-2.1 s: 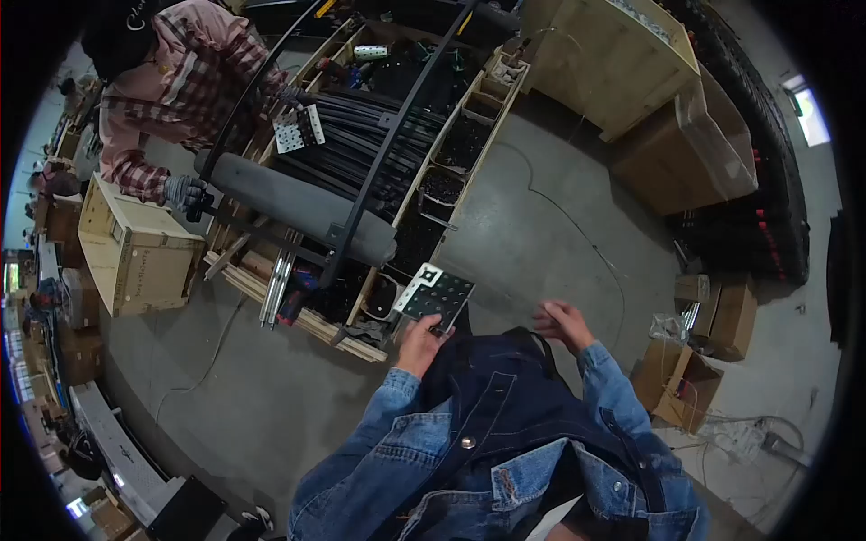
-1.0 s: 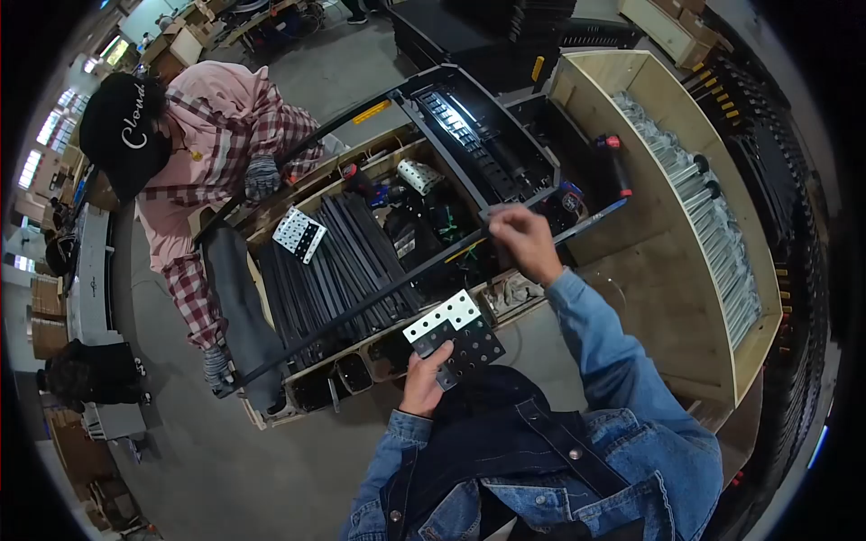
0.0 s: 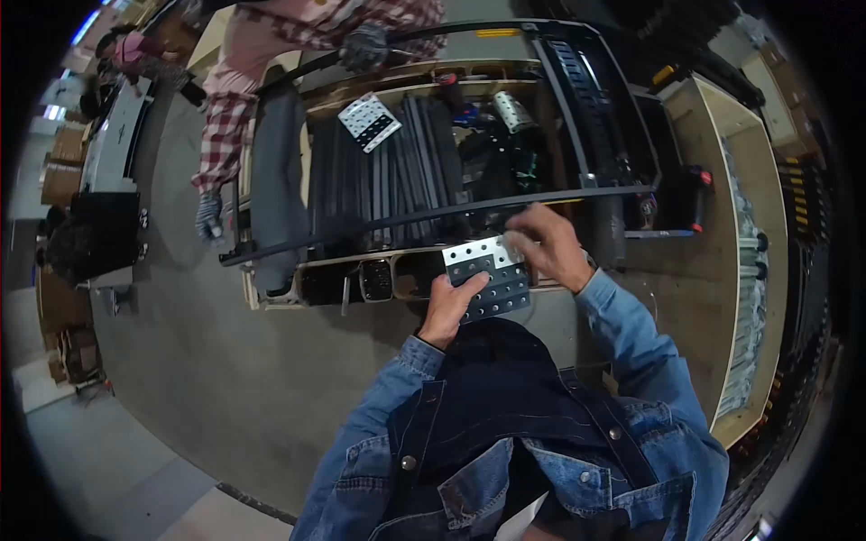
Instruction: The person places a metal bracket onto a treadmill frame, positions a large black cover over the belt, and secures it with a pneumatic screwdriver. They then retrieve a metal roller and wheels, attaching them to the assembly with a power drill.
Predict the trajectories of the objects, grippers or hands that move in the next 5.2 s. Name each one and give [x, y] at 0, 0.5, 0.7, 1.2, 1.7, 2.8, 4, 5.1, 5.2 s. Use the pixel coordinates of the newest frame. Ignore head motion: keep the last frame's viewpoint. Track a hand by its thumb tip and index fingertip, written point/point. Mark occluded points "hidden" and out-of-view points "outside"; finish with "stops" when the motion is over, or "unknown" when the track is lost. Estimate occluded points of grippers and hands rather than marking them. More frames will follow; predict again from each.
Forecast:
black and white perforated pad sheet: [486, 277] [364, 304] [343, 319] [322, 317] [278, 290] hidden hidden hidden hidden
long black strip: hidden hidden hidden hidden hidden hidden [493, 295] [465, 174] [452, 145]
black UREVO treadmill deck with belt: hidden hidden hidden hidden hidden hidden outside [390, 98] [393, 99]
left hand: [485, 275]/[489, 267] [358, 305]/[360, 294] [336, 320]/[337, 311] [314, 321]/[316, 315] [270, 292]/[268, 286] [354, 412]/[364, 409] [345, 216]/[350, 220] [373, 166]/[402, 176] [394, 172]/[409, 195]
right hand: [514, 237]/[517, 227] [344, 217]/[350, 218] [333, 214]/[341, 215] [324, 217]/[326, 197] [328, 218]/[329, 208] [454, 225]/[463, 212] [514, 344]/[509, 347] [498, 259]/[498, 227] [467, 197]/[475, 170]

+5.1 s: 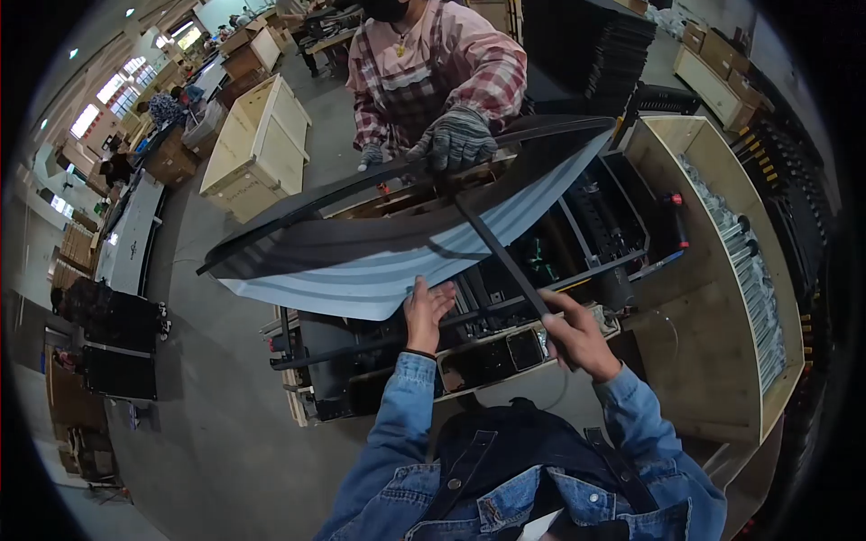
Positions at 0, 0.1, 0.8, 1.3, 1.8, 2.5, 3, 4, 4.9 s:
long black strip: [507, 264] [489, 245] [475, 241] hidden hidden hidden hidden hidden hidden
black UREVO treadmill deck with belt: [413, 216] [414, 218] [419, 235] [438, 242] [443, 240] [446, 249] [438, 247] [432, 250] [434, 254]
left hand: [427, 274]/[448, 279] [440, 278]/[453, 295] [319, 233]/[341, 231] [373, 300]/[388, 303] [375, 310]/[387, 327] [425, 302]/[406, 280] [430, 306]/[414, 282] [278, 336]/[275, 331] [271, 352]/[265, 357]
right hand: [546, 316]/[538, 297] [511, 281]/[509, 260] [479, 257]/[480, 241] [585, 240]/[588, 243] [594, 248]/[601, 243] [594, 237]/[591, 218] [592, 230]/[595, 211] [599, 236]/[599, 226] [606, 251]/[612, 236]

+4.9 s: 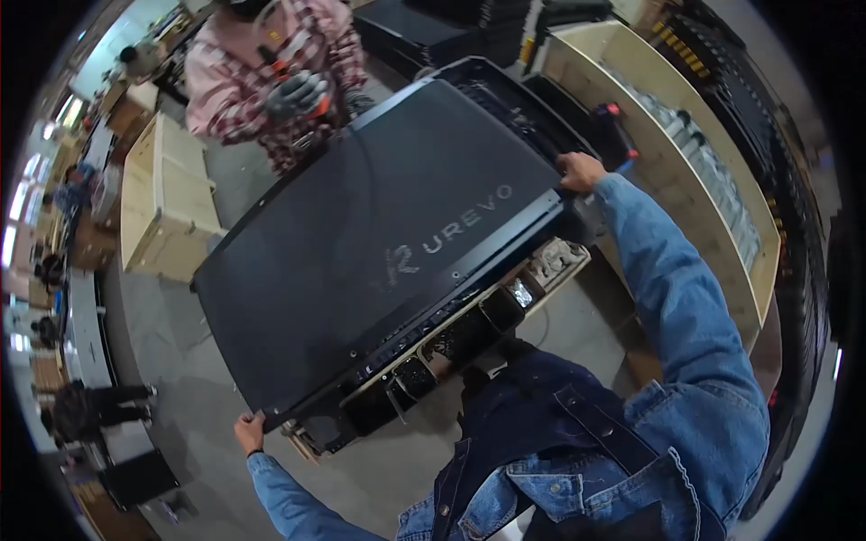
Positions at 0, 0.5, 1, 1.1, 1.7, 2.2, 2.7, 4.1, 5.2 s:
orange pneumatic screwdriver: hidden [581, 230] [586, 235] [598, 240] [612, 306] [528, 313] [510, 304] [431, 270] [452, 259]
small dark screw: hidden hidden hidden hidden hidden [389, 393] [463, 366] hidden hidden
left hand: [255, 415]/[252, 422] [429, 452]/[441, 456] [488, 437]/[487, 444] [467, 428]/[468, 434] [369, 398]/[364, 399] [388, 394]/[388, 391] [452, 374]/[458, 360] [402, 300]/[415, 306] [399, 304]/[411, 300]
right hand: [560, 187]/[561, 169] [599, 274]/[599, 271] [580, 246]/[575, 243] [590, 249]/[588, 246] [625, 280]/[616, 284] [534, 302]/[526, 267] [522, 262]/[509, 245] [439, 300]/[411, 284] [436, 284]/[420, 258]

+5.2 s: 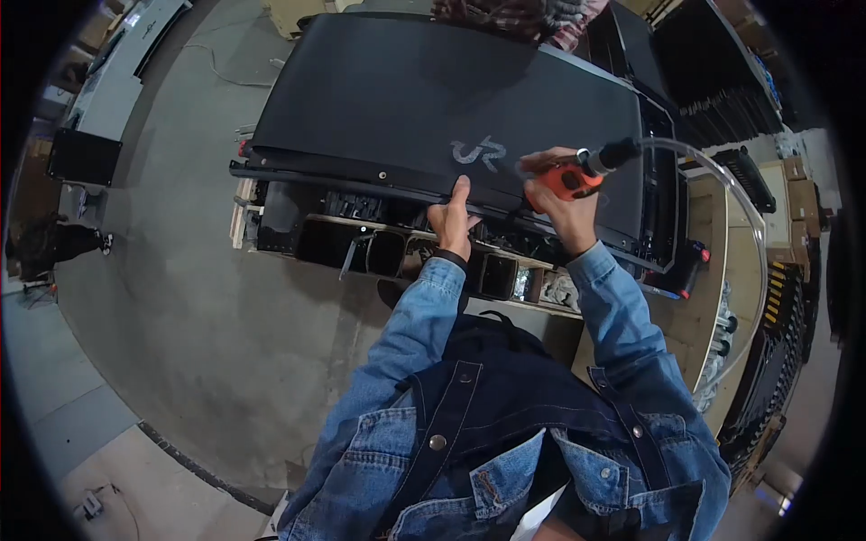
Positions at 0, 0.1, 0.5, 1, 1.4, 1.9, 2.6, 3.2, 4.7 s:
orange pneumatic screwdriver: [568, 180] [564, 190] [568, 201] [568, 201] [568, 201] [568, 201] [570, 199] [544, 181] [550, 180]
silver L-shaped socket wrench: [349, 256] [349, 256] [349, 256] [332, 283] [330, 305] [404, 300] [473, 297] [506, 259] [504, 259]
small nut: hidden hidden hidden hidden [377, 250] [406, 250] hidden hidden hidden
left hand: [466, 177]/[469, 188] [466, 186]/[466, 195] [352, 250]/[342, 244] [340, 270]/[338, 263] [332, 268]/[343, 272] [395, 262]/[402, 256] [483, 244]/[481, 253] [507, 214]/[516, 213] [507, 221]/[513, 221]
right hand: [530, 185]/[540, 157] [525, 190]/[544, 155] [458, 262]/[461, 265] [381, 259]/[383, 256] [375, 252]/[377, 250] [416, 251]/[413, 242] [539, 243]/[560, 213] [525, 197]/[540, 169] [538, 192]/[546, 152]

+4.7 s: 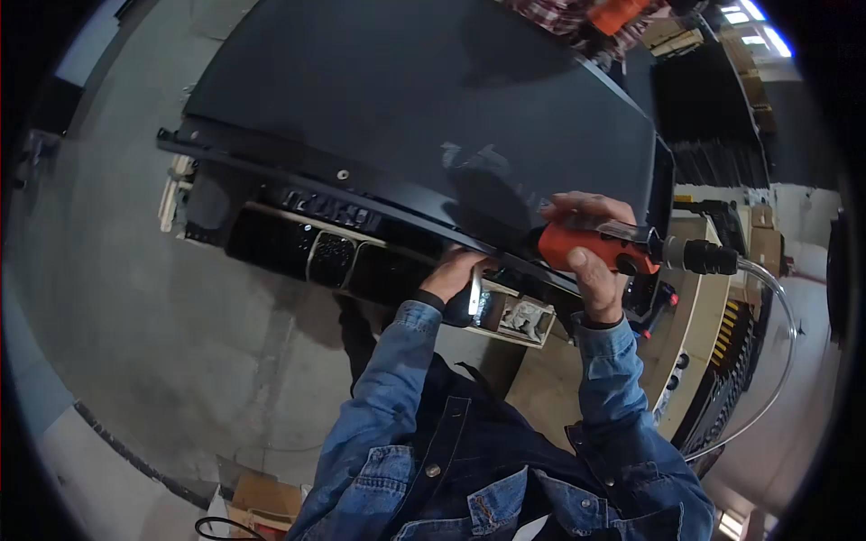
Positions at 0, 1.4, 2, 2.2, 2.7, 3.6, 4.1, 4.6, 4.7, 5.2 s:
orange pneumatic screwdriver: [602, 249] [581, 331] [563, 362] [567, 355] [609, 362] [712, 344] [701, 322] [706, 319] [698, 322] [685, 348]
silver L-shaped socket wrench: [475, 291] [283, 253] stops
handful of dark screws: hidden hidden [391, 279] [406, 290] [482, 328] [615, 309] [588, 336] [582, 334] [577, 335] [584, 325]
left hand: [486, 248]/[493, 247] [399, 289]/[392, 268] [388, 271]/[398, 270] [401, 277]/[416, 280] [480, 327]/[489, 329] [618, 291]/[616, 310] [587, 331]/[594, 334] [587, 332]/[584, 333] [579, 330]/[578, 330] [581, 321]/[582, 320]
right hand: [574, 255]/[589, 199] [566, 320]/[601, 288] [540, 352]/[564, 331] [555, 346]/[575, 323] [613, 345]/[617, 328] [688, 322]/[703, 316] [667, 304]/[681, 292] [669, 299]/[688, 283] [664, 300]/[682, 287] [683, 333]/[685, 315]

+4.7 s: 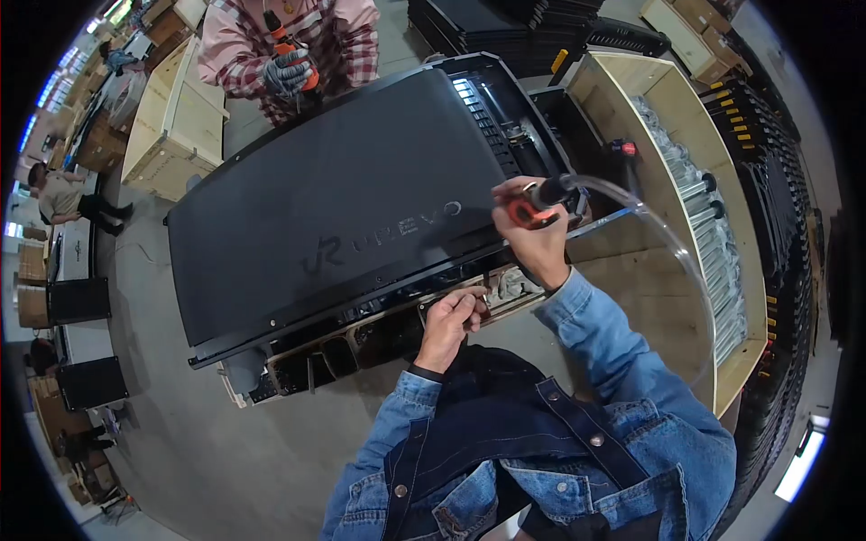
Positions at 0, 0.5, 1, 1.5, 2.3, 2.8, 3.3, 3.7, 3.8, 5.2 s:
orange pneumatic screwdriver: [530, 207] [542, 240] [425, 274] [232, 329] [212, 328] [218, 360] [247, 314] [239, 326] [206, 332] [150, 359]
handful of dark screws: [480, 298] [456, 295] [364, 325] [323, 342] [274, 362] [260, 361] [248, 368] [225, 377] [217, 374] hidden
left hand: [473, 295]/[483, 291] [443, 297]/[457, 290] [357, 328]/[360, 322] [268, 322]/[276, 332] [271, 365]/[282, 356] [254, 366]/[262, 355] [244, 375]/[251, 366] [225, 377]/[225, 373] [215, 374]/[219, 370] [221, 349]/[234, 360]
right hand: [499, 216]/[504, 188] [547, 222]/[543, 200] [421, 255]/[424, 242] [225, 334]/[218, 309] [213, 341]/[202, 314] [219, 364]/[202, 348] [234, 300]/[237, 284] [225, 310]/[229, 303] [193, 322]/[196, 308] [156, 375]/[148, 356]

